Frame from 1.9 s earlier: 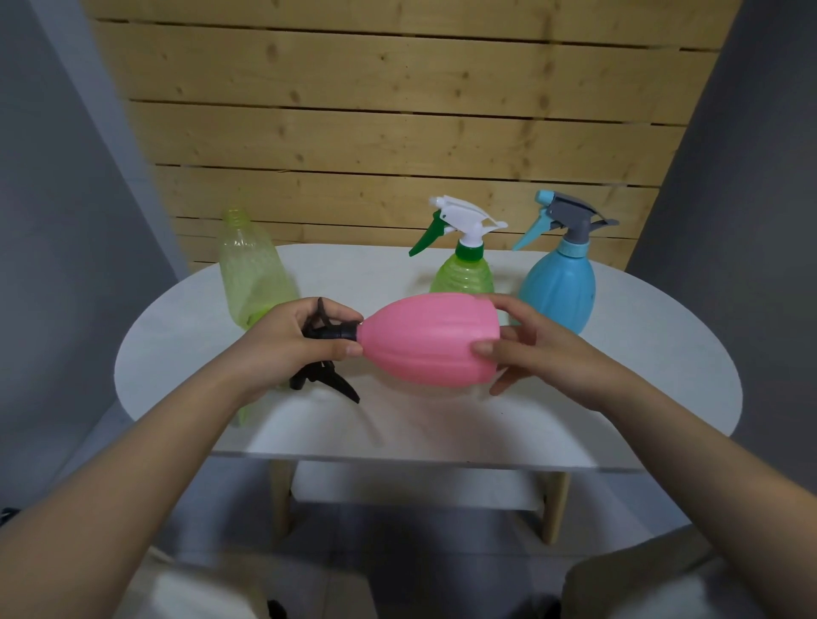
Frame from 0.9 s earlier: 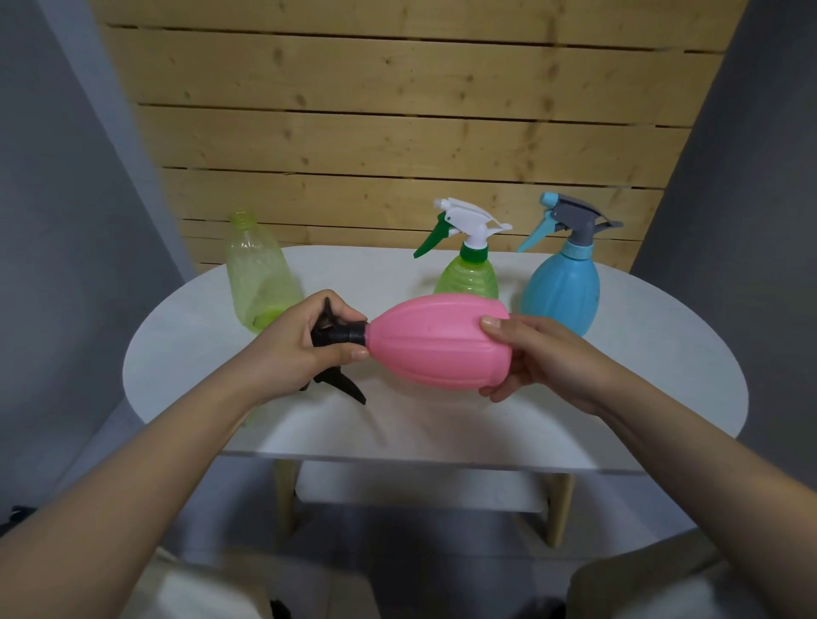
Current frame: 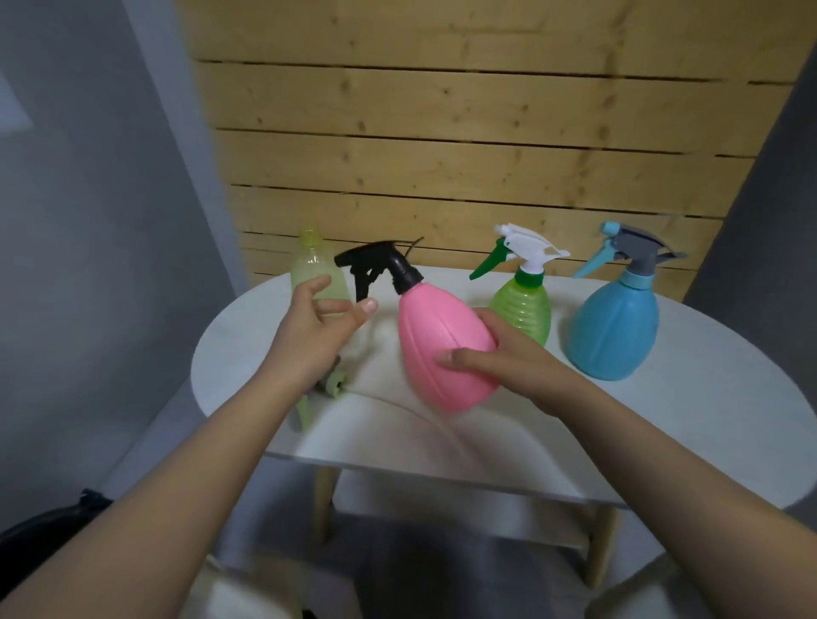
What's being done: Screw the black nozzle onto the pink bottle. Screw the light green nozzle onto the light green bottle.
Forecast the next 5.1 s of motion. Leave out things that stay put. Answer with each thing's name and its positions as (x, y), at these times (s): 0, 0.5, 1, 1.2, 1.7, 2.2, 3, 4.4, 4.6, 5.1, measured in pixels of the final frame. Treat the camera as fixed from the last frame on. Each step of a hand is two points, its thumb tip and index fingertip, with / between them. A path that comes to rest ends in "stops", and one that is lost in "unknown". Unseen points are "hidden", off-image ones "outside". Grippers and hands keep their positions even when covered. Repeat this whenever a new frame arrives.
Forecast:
pink bottle: (443, 345) (404, 310) (419, 318) (418, 316) (403, 321) (401, 316) (413, 313) stops
black spray nozzle: (379, 259) (383, 220) (410, 237) (409, 235) (397, 236) (400, 236) (408, 235) stops
translucent light green bottle: (317, 269) (317, 269) (317, 269) (317, 269) (317, 269) (325, 288) (333, 291) (460, 371) (461, 373) (519, 381)
light green and gray spray nozzle: (322, 385) (322, 385) (322, 385) (322, 385) (322, 385) (322, 385) (322, 385) (326, 369) (324, 373) (331, 366)
left hand: (373, 298)/(330, 271) (388, 291)/(388, 270) (405, 307)/(399, 279) (402, 305)/(388, 291) (331, 293)/(281, 281) (348, 289)/(299, 268) (354, 297)/(308, 270) (346, 346)/(337, 340) (348, 366)/(330, 358) (363, 367)/(337, 376)
right hand: (436, 356)/(447, 312) (399, 325)/(417, 274) (409, 338)/(436, 285) (403, 342)/(444, 297) (406, 348)/(431, 340) (367, 333)/(433, 281) (398, 333)/(448, 273) (447, 391)/(462, 331) (447, 390)/(464, 330) (515, 397)/(504, 334)

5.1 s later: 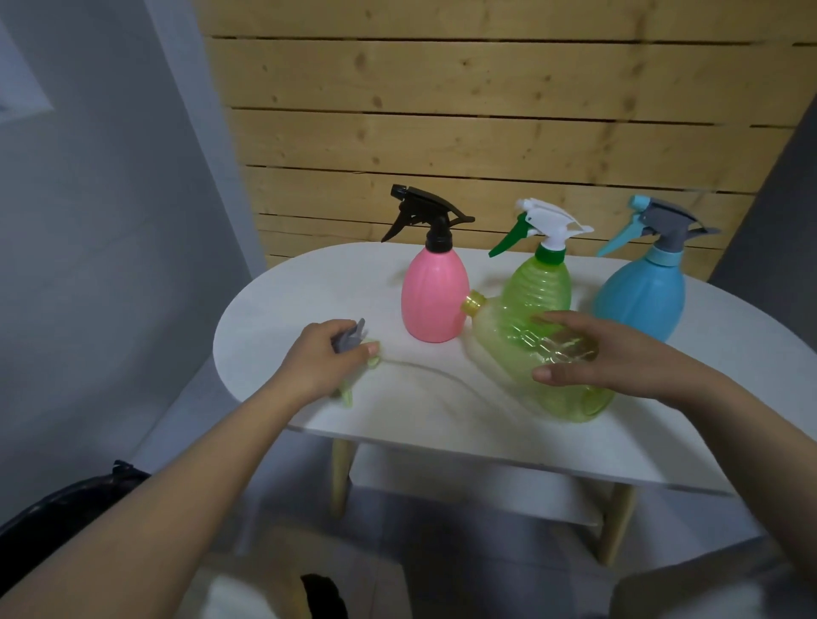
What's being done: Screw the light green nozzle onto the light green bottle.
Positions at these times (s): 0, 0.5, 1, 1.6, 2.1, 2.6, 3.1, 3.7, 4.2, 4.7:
translucent light green bottle: (539, 359) (617, 389) (618, 392) (594, 392) (554, 391) (557, 395) (549, 407) (514, 370) stops
light green and gray spray nozzle: (350, 343) (347, 333) (353, 326) (390, 329) (434, 345) (446, 350) (438, 361) (406, 349) stops
left hand: (381, 344)/(356, 354) (370, 317)/(356, 327) (377, 312)/(365, 309) (418, 319)/(393, 294) (470, 353)/(456, 319) (478, 368)/(479, 334) (469, 379)/(466, 346) (438, 359)/(433, 331) stops
right hand: (536, 373)/(524, 311) (609, 400)/(596, 351) (623, 410)/(595, 357) (595, 406)/(571, 351) (560, 420)/(536, 346) (562, 426)/(529, 354) (564, 402)/(529, 374) (572, 328)/(539, 357) (574, 333)/(548, 352) (579, 333)/(546, 360)

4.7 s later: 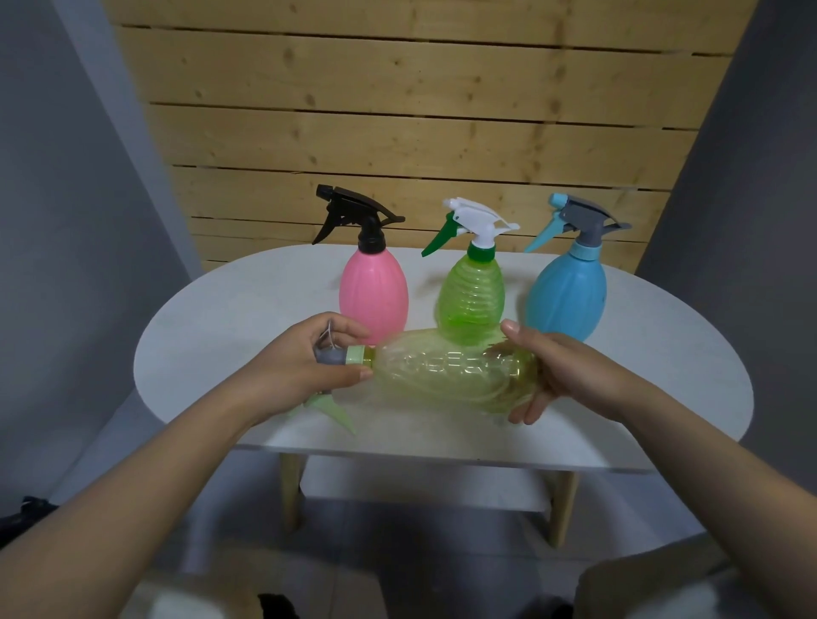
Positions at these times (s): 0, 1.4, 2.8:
translucent light green bottle: (452, 369) (455, 366) (276, 282)
light green and gray spray nozzle: (333, 356) (337, 352) (234, 187)
left hand: (372, 368)/(370, 334) (373, 362)/(365, 340) (298, 291)/(250, 257)
right hand: (503, 329)/(480, 356) (491, 330)/(478, 358) (351, 343)/(354, 327)

